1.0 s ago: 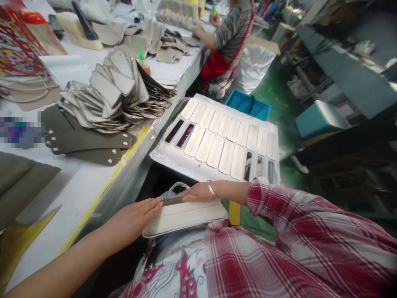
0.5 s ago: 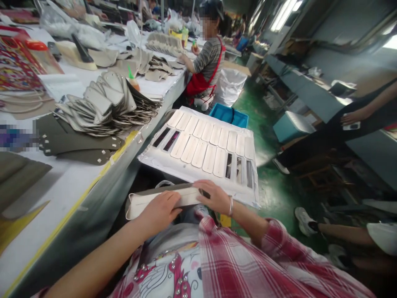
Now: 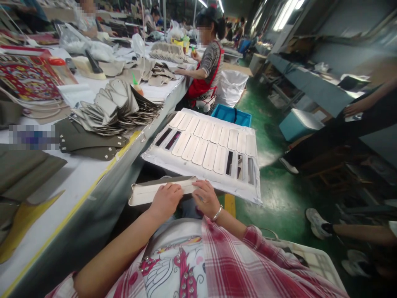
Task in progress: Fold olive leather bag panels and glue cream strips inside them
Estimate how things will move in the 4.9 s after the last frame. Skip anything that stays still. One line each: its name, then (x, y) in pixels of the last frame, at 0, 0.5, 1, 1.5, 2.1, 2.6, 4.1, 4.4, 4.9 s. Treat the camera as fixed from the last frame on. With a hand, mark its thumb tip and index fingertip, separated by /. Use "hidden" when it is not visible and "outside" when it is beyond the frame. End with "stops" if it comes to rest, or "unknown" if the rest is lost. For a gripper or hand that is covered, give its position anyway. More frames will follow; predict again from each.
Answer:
yellow forked plastic tool: (22, 222) (22, 222) (22, 222) (22, 222) (22, 222) (22, 222) (168, 191) (223, 181) (207, 187)
left hand: (180, 196)/(181, 197) (181, 193)/(181, 194) (179, 190)/(177, 192) (160, 193)/(158, 196) (147, 197)/(145, 194) (132, 197)/(132, 200) (149, 217)/(156, 204) (186, 175)/(189, 171) (191, 173)/(199, 174)
right hand: (195, 194)/(194, 196) (192, 191)/(196, 204) (183, 190)/(179, 202) (177, 190)/(172, 202) (164, 191)/(157, 205) (150, 194)/(142, 208) (151, 202)/(149, 193) (212, 166)/(209, 180) (199, 170)/(203, 174)

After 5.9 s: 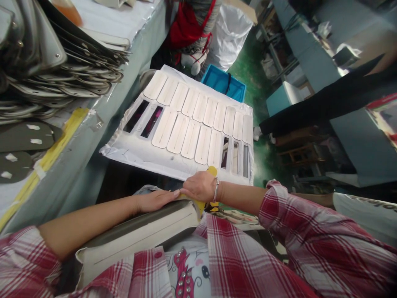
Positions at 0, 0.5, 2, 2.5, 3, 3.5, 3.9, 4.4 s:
olive leather bag with cream base strip: (141, 235) (145, 239) (147, 241) (147, 246) (140, 241) (134, 239) (139, 243) (138, 244)
yellow forked plastic tool: (201, 194) (201, 197) (237, 248) (226, 234) (217, 232) (201, 234) (262, 269) (220, 224)
left hand: (179, 192)/(181, 203) (181, 202)/(188, 205) (198, 227)/(201, 193) (194, 223)/(206, 197) (188, 220)/(204, 199) (183, 227)/(194, 195) (184, 243)/(185, 210) (188, 251)/(186, 214)
right hand: (180, 191)/(188, 191) (179, 194)/(185, 194) (221, 234)/(213, 223) (210, 229)/(205, 221) (203, 222)/(202, 221) (192, 216)/(195, 216) (236, 218)/(228, 200) (201, 198)/(196, 191)

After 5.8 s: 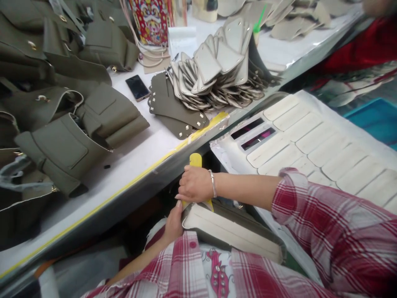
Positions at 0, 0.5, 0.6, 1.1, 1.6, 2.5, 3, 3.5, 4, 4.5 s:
olive leather bag with cream base strip: hidden (234, 231) (233, 233) (228, 237) (225, 245) (219, 248) (225, 245) (226, 241) (234, 236) (236, 237)
yellow forked plastic tool: (196, 178) (215, 184) (219, 186) (269, 238) (203, 283) (184, 267) (183, 260) (177, 242) (186, 241) (183, 251)
right hand: (176, 198)/(186, 192) (189, 192)/(199, 193) (192, 192)/(201, 195) (249, 210)/(256, 217) (205, 263)/(202, 258) (184, 246)/(180, 260) (185, 246)/(177, 256) (179, 235)/(169, 243) (185, 236)/(177, 247) (186, 240)/(178, 249)

